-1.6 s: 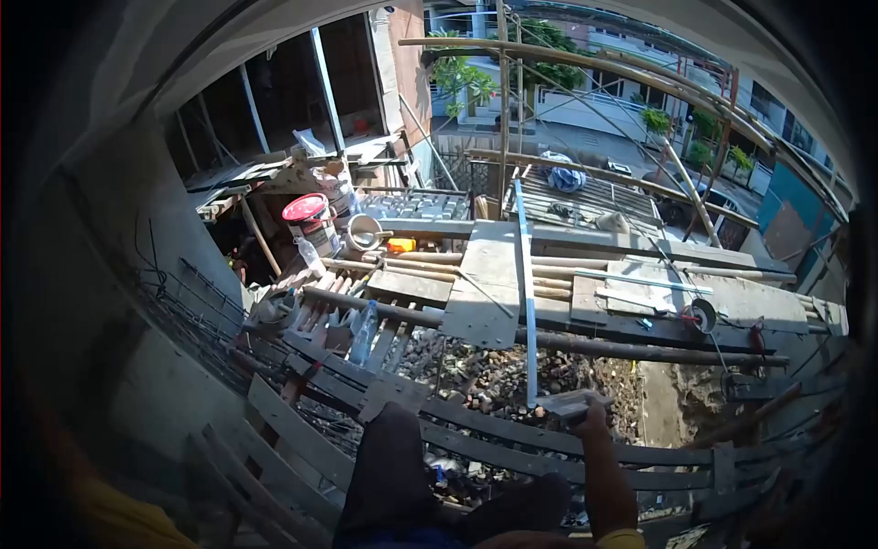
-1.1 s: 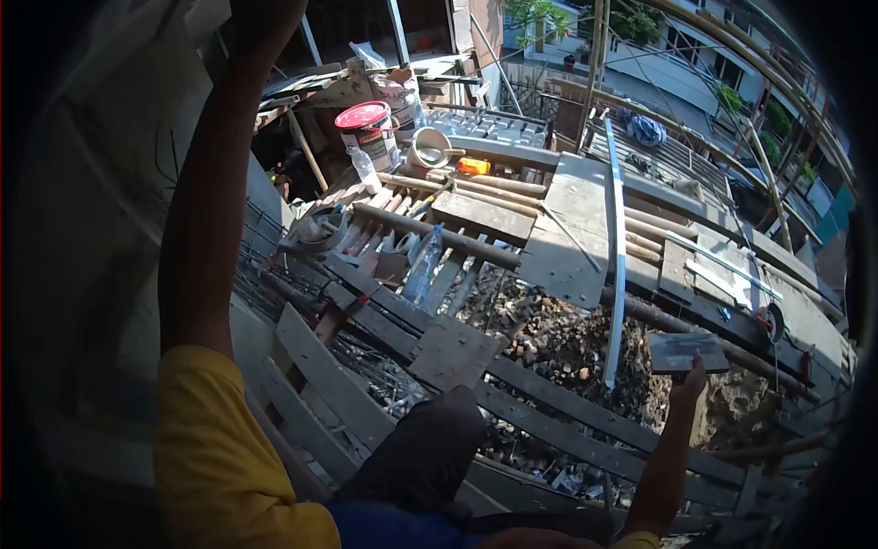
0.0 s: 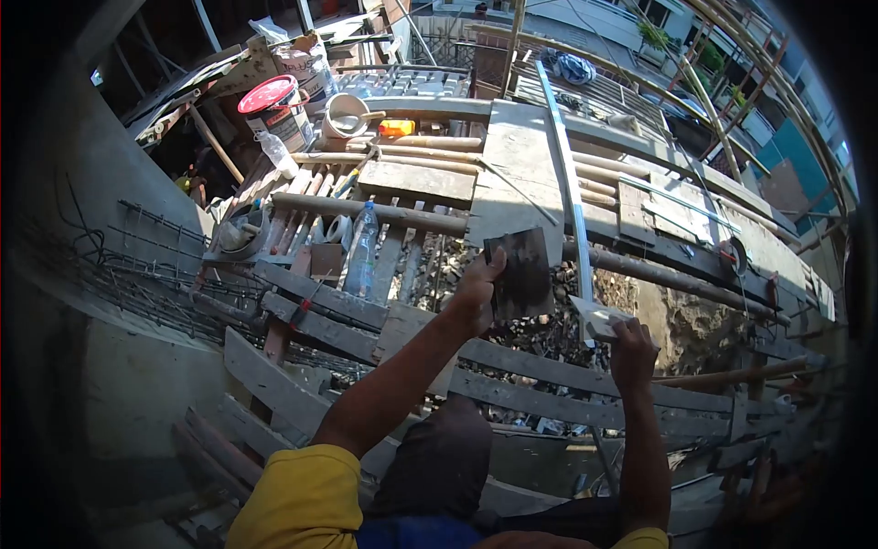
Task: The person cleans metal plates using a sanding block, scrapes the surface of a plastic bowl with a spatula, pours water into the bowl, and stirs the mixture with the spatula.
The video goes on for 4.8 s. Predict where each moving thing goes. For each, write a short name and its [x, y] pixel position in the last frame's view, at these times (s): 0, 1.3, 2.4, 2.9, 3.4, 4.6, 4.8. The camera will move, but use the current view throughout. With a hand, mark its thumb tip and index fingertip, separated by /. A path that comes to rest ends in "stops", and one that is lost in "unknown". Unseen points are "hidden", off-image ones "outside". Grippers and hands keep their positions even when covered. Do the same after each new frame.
metal scraper plate with wooden grip: [601, 320] [645, 344] [613, 349] [663, 338] [665, 358] [621, 363] [627, 359]
dark thin metal plate: [519, 273] [625, 333] [625, 329] [618, 327] [597, 306] [590, 321] [592, 319]
left hand: [502, 247]/[523, 248] [629, 339]/[632, 330] [616, 340]/[622, 331] [615, 323]/[618, 315] [587, 281]/[605, 286] [599, 306]/[618, 324] [596, 310]/[619, 328]
right hand: [615, 334]/[614, 322] [639, 365]/[646, 356] [625, 366]/[626, 359] [655, 351]/[664, 343] [678, 350]/[679, 351] [619, 382]/[625, 379] [619, 379]/[628, 375]

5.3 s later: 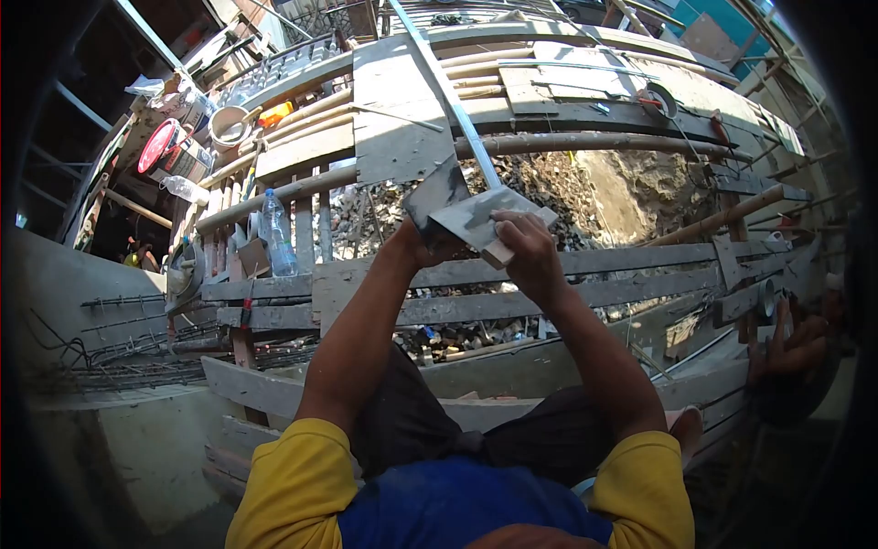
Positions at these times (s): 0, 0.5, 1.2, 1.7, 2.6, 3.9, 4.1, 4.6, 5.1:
metal scraper plate with wooden grip: [490, 221] [560, 205] [560, 326] [548, 333] [546, 334] [541, 339] [544, 334] stops
dark thin metal plate: [436, 196] [455, 216] [516, 306] stops
left hand: [448, 186]/[474, 200] [462, 204]/[483, 225] [500, 299]/[522, 306] [510, 317]/[504, 327] [509, 321]/[503, 330] [509, 318]/[500, 329] stops
right hand: [495, 244]/[500, 238] [569, 227]/[575, 219] [546, 335]/[534, 320] [535, 340]/[526, 324] [530, 337]/[526, 320] stops

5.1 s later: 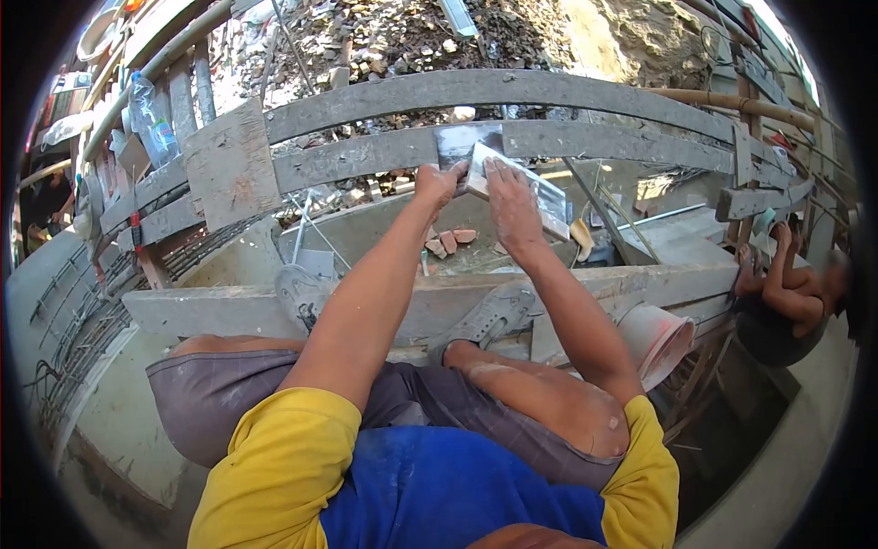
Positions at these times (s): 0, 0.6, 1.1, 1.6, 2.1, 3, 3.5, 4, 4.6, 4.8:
metal scraper plate with wooden grip: [520, 189] [523, 180] [519, 187] [512, 196] [513, 191] [513, 190] [533, 175] [529, 182] [514, 184] [513, 185]
left hand: [469, 161]/[454, 180] [467, 160]/[459, 177] [459, 164]/[450, 176] [462, 165]/[451, 178] [461, 161]/[449, 177] [456, 161]/[449, 176] [463, 160]/[457, 168] [446, 155]/[449, 169] [448, 151]/[441, 169] [453, 153]/[446, 169]
right hand: [490, 196]/[487, 165] [491, 187]/[490, 157] [491, 188]/[489, 159] [489, 192]/[485, 165] [488, 196]/[482, 168] [482, 192]/[479, 163] [517, 172]/[511, 145] [497, 179]/[492, 155] [480, 189]/[472, 161] [478, 191]/[472, 161]

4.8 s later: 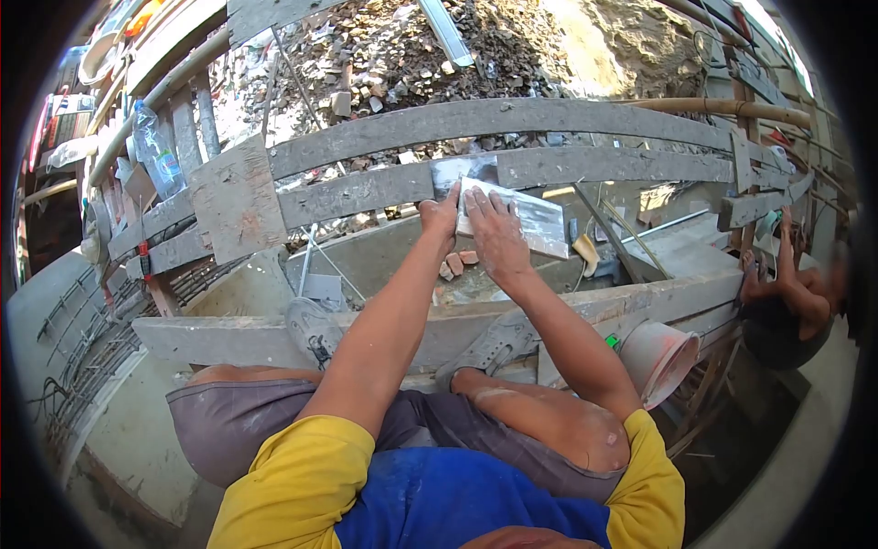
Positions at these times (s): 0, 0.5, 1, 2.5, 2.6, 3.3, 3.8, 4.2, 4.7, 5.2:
metal scraper plate with wooden grip: [513, 217] [514, 213] [514, 217] [512, 198] [511, 199] [509, 212] stops
right hand: [480, 225]/[472, 195] [481, 223]/[474, 194] [481, 230]/[475, 197] [477, 206]/[471, 177] unknown

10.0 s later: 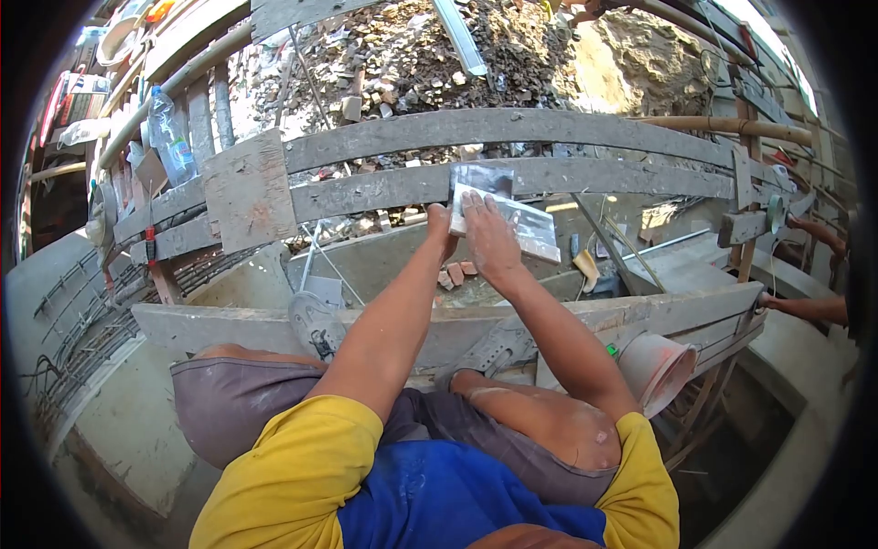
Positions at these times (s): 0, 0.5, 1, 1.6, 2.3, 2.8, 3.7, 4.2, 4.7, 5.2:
metal scraper plate with wooden grip: [505, 222] [512, 195] [557, 210] [558, 213] [543, 174] [553, 169] [490, 198] [489, 196] [587, 160] [576, 151]
dark thin metal plate: [481, 180] [459, 181] [479, 183] [478, 186] [483, 117] [452, 127] [463, 132] [466, 133] [475, 145] [472, 109]
left hand: [454, 202]/[462, 199] [469, 200]/[471, 198] [472, 196]/[468, 199] [471, 192]/[464, 198] [473, 116]/[465, 131] [441, 110]/[448, 113] [467, 134]/[492, 147] [479, 143]/[493, 159] [473, 118]/[487, 128] [465, 102]/[456, 106]
right hand: [471, 220]/[468, 195] [477, 190]/[475, 165] [523, 198]/[526, 175] [529, 198]/[533, 177] [549, 198]/[550, 181] [553, 184]/[565, 169] [472, 238]/[467, 209] [472, 234]/[466, 205] [579, 173]/[590, 154] [584, 159]/[587, 164]

